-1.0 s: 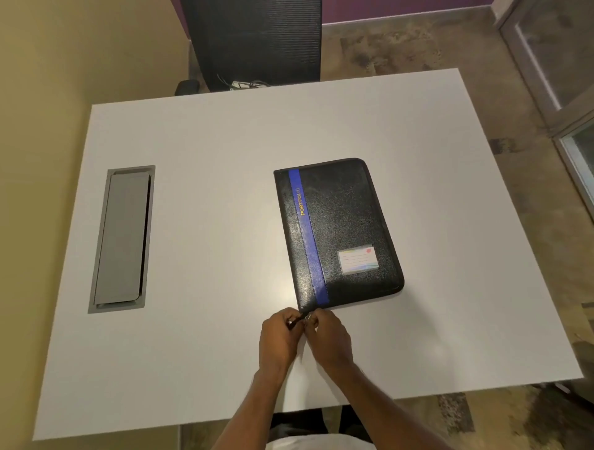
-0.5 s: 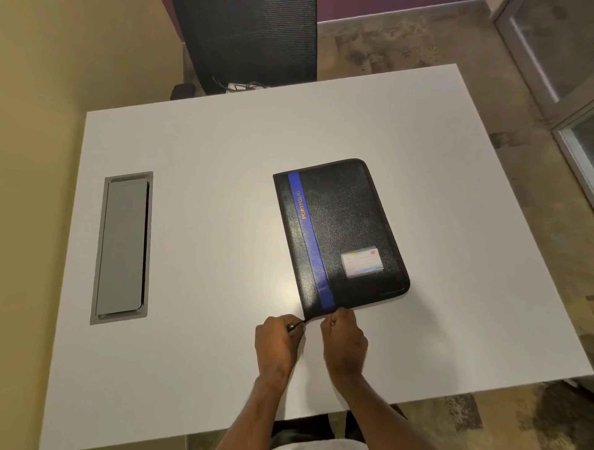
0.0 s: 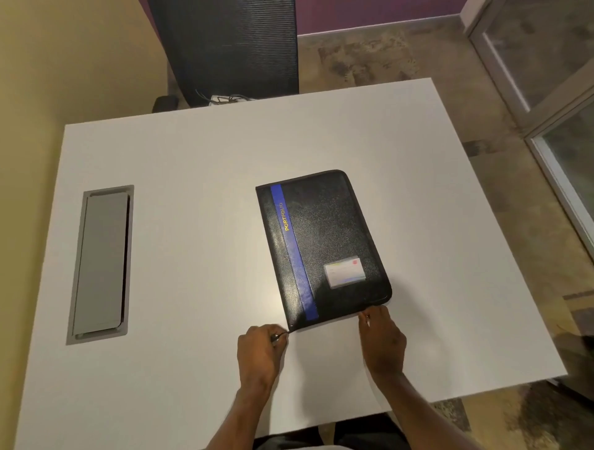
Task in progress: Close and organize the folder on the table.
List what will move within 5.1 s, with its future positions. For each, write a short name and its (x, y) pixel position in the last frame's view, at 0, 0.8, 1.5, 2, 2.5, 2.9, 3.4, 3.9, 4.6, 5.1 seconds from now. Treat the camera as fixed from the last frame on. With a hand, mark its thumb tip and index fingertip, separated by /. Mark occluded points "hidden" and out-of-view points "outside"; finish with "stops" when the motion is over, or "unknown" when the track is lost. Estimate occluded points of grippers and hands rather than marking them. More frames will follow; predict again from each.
black zip portfolio folder with blue stripe: (322, 249) (329, 245) (328, 247) (330, 247) (331, 247) (331, 245) (330, 243) (325, 237) (320, 235) (319, 234)
left hand: (285, 337)/(287, 337) (337, 328)/(334, 306) (351, 314)/(352, 293) (341, 328)/(343, 306) (343, 333)/(344, 309) (355, 269)/(332, 220) (351, 271)/(329, 224) (348, 270)/(328, 224) (344, 270)/(325, 228) (344, 275)/(325, 244)
right hand: (363, 321)/(366, 323) (381, 314)/(377, 315) (369, 318)/(366, 315) (407, 297)/(406, 294) (390, 248)/(389, 247) (382, 234)/(383, 235) (363, 193)/(364, 192) (341, 163)/(338, 162) (296, 171)/(293, 172) (266, 181)/(264, 181)

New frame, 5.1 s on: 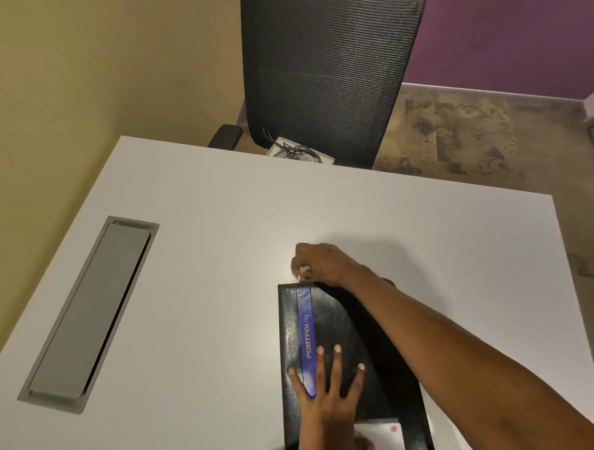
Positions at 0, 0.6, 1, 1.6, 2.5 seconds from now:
black zip portfolio folder with blue stripe: (348, 374) (352, 397) (353, 404) (334, 391) (265, 323)
left hand: (364, 443)/(351, 379) (358, 420)/(345, 363) (316, 415)/(289, 377) (296, 390)/(282, 368) (227, 320)/(215, 310)
right hand: (304, 277)/(302, 276) (347, 303)/(353, 280) (396, 389)/(427, 363) (373, 408)/(398, 388) (295, 344)/(326, 338)

